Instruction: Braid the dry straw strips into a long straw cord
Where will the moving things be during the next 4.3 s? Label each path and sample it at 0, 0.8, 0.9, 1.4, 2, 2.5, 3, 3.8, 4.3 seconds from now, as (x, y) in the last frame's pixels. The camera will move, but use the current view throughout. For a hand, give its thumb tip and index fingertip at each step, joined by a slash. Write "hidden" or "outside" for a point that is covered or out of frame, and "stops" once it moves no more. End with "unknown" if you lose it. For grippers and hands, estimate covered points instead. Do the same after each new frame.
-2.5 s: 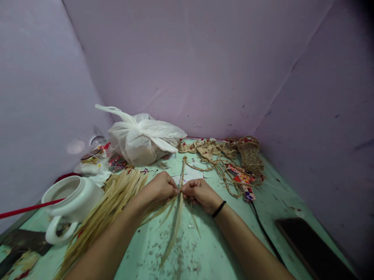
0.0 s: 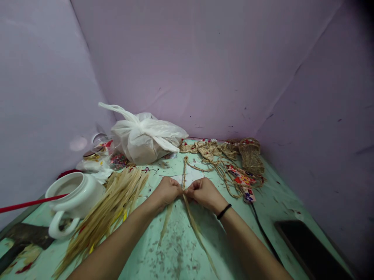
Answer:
left hand: (181, 193)/(177, 195) (180, 191)/(179, 193) (180, 192)/(179, 195) (175, 198)/(174, 200) (184, 192)/(184, 198) (182, 197)/(177, 197) (181, 197)/(178, 197) (181, 207)/(182, 207) (182, 198)/(182, 202)
right hand: (187, 193)/(188, 199) (183, 187)/(184, 189) (177, 190)/(180, 194) (181, 196)/(181, 200) (182, 192)/(185, 197) (189, 199)/(190, 205) (185, 197)/(185, 201) (183, 198)/(182, 199) (182, 199)/(183, 198)

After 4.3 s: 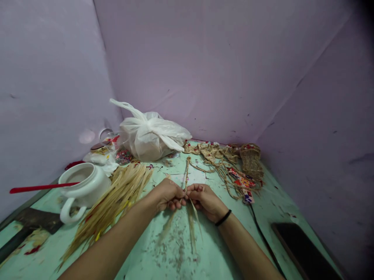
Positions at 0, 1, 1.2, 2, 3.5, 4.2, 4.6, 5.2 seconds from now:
braided straw cord: (186, 187) (183, 188) (183, 188) (182, 167) (183, 187) stops
dry straw strip: hidden hidden hidden (144, 197) (192, 201) (198, 214) (205, 224) (210, 230)
left hand: (186, 194)/(186, 198) (183, 192)/(177, 193) (183, 193)/(178, 194) (186, 205)/(184, 201) (184, 193)/(181, 196) stops
right hand: (186, 195)/(186, 194) (193, 185)/(193, 190) (184, 198)/(186, 204) (164, 179)/(170, 183) (193, 198)/(188, 195) (185, 195)/(186, 197) (187, 194)/(186, 198) (187, 199)/(186, 199)

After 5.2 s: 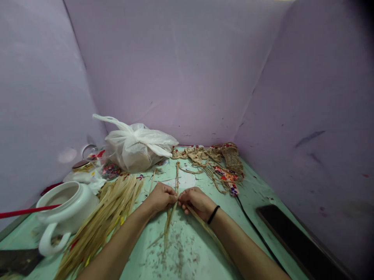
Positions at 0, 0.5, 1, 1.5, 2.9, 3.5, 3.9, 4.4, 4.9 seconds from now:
left hand: (177, 200)/(176, 202) (177, 201)/(177, 204) (182, 212)/(181, 213) (176, 199)/(177, 201) (177, 198)/(176, 202) (172, 203)/(171, 205) (183, 216)/(184, 209) (180, 202)/(181, 205) (179, 202)/(178, 206)
right hand: (181, 202)/(179, 202) (180, 200)/(182, 203) (181, 200)/(183, 202) (180, 200)/(181, 203) (178, 198)/(181, 198) (176, 201)/(178, 205) (180, 202)/(179, 201) (177, 201)/(179, 202) (185, 206)/(184, 211)

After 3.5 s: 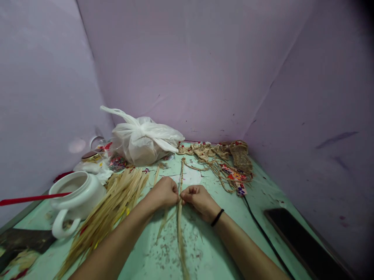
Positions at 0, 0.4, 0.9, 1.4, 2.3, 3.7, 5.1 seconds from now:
left hand: (176, 198)/(176, 200) (188, 212)/(189, 205) (185, 198)/(186, 201) (183, 198)/(183, 202) (181, 201)/(180, 204) (186, 208)/(181, 209) (181, 205)/(177, 206)
right hand: (181, 197)/(183, 201) (185, 198)/(184, 197) (182, 197)/(184, 198) (190, 202)/(188, 207) (185, 201)/(189, 204) (187, 203)/(183, 201) (185, 211)/(182, 214)

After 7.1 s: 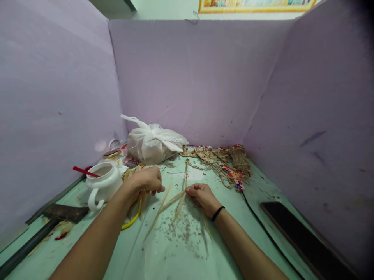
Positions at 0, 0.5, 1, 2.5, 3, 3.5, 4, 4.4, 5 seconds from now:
left hand: (163, 189)/(158, 192) (177, 190)/(177, 191) (183, 193)/(179, 195) (189, 190)/(184, 191) (186, 193)/(183, 191) (185, 192)/(181, 191) (183, 194)/(182, 196) (191, 206)/(191, 205) (188, 196)/(187, 199)
right hand: (186, 190)/(188, 193) (186, 190)/(188, 193) (186, 190)/(188, 192) (187, 190)/(190, 193) (190, 193)/(192, 199) (185, 198)/(184, 203) (184, 194)/(184, 197) (187, 196)/(187, 196) (183, 195)/(185, 196)

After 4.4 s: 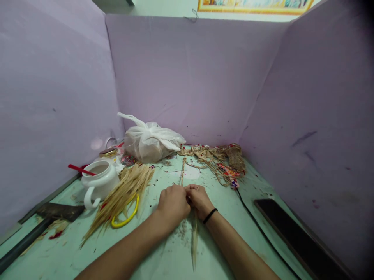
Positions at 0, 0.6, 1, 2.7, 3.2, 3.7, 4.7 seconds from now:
left hand: (188, 204)/(188, 203) (184, 194)/(183, 196) (183, 194)/(180, 195) unknown

